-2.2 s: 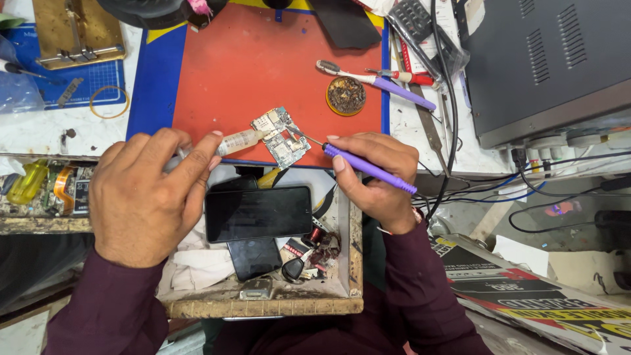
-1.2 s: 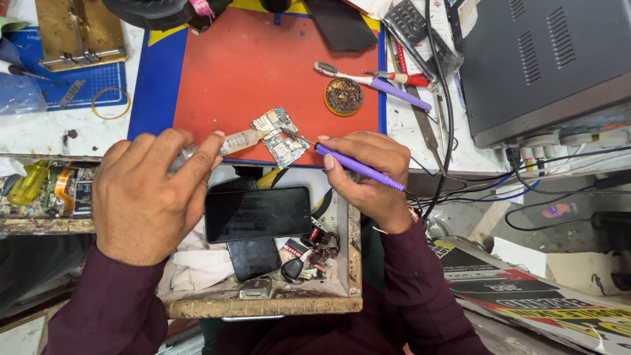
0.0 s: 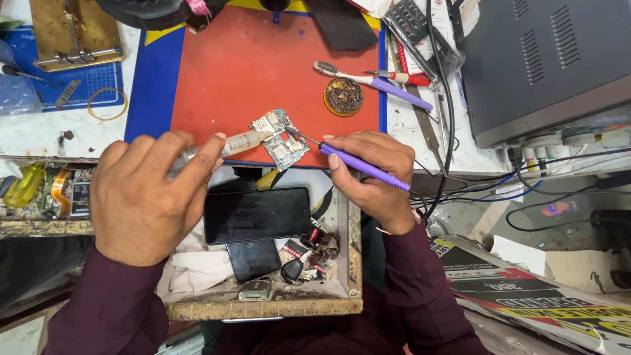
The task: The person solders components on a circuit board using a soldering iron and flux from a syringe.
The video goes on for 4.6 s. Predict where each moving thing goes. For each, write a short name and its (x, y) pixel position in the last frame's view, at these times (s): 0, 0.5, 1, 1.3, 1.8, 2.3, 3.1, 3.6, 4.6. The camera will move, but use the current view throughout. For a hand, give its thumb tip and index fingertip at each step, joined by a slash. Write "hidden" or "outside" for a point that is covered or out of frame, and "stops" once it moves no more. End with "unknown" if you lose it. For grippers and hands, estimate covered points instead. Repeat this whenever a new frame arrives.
purple soldering iron: (353, 162) (352, 161) (353, 163) (352, 160) (357, 153) (352, 152) (346, 152) stops
clear flux syringe: (222, 149) (206, 133) (120, 82) (110, 87) stops
small phone circuit board: (280, 139) (280, 139) (280, 139) (280, 139) (280, 130) (276, 126) (279, 129) stops
left hand: (206, 167)/(220, 140) (190, 148)/(186, 126) (115, 103)/(104, 87) (211, 114)/(190, 86) (293, 168)/(260, 100) (296, 161)/(248, 91) (300, 159)/(252, 118) (300, 158)/(253, 127) (298, 159)/(255, 129)
right hand: (330, 152)/(328, 138) (332, 154)/(331, 137) (332, 156)/(330, 140) (335, 154)/(332, 138) (339, 147)/(339, 130) (335, 140)/(333, 127) (326, 143)/(322, 129) stops

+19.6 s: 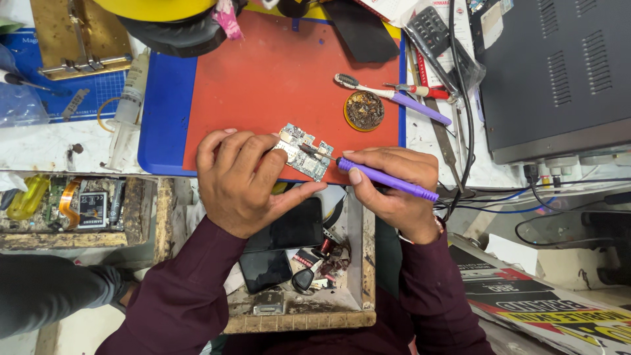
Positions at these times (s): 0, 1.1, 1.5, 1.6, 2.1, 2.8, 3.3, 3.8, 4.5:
left hand: (320, 181)/(279, 158) (320, 181)/(279, 152) (321, 182)/(278, 156) (321, 181)/(278, 154) (322, 183)/(278, 152) (321, 181)/(279, 153) (323, 181)/(276, 154) (309, 180)/(281, 123) (306, 176)/(278, 140)

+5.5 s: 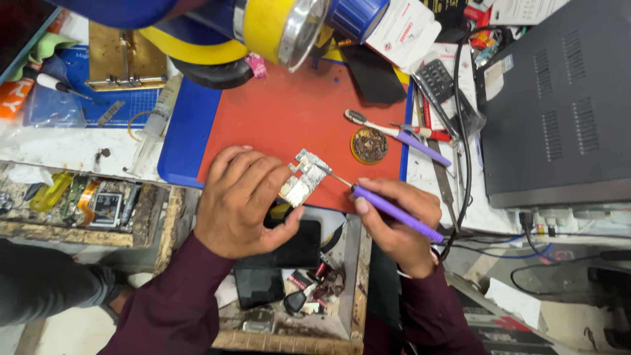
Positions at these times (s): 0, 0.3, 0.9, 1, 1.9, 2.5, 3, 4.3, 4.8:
purple soldering iron: (383, 205) (367, 214) (368, 208) stops
left hand: (299, 208)/(288, 168) (311, 204)/(291, 172) (307, 207)/(291, 157) (307, 208)/(291, 157) (308, 207)/(290, 162) (308, 207)/(292, 161) (309, 207)/(292, 161) (307, 207)/(293, 162) (309, 207)/(295, 155)
right hand: (360, 198)/(364, 180) (347, 204)/(348, 191) stops

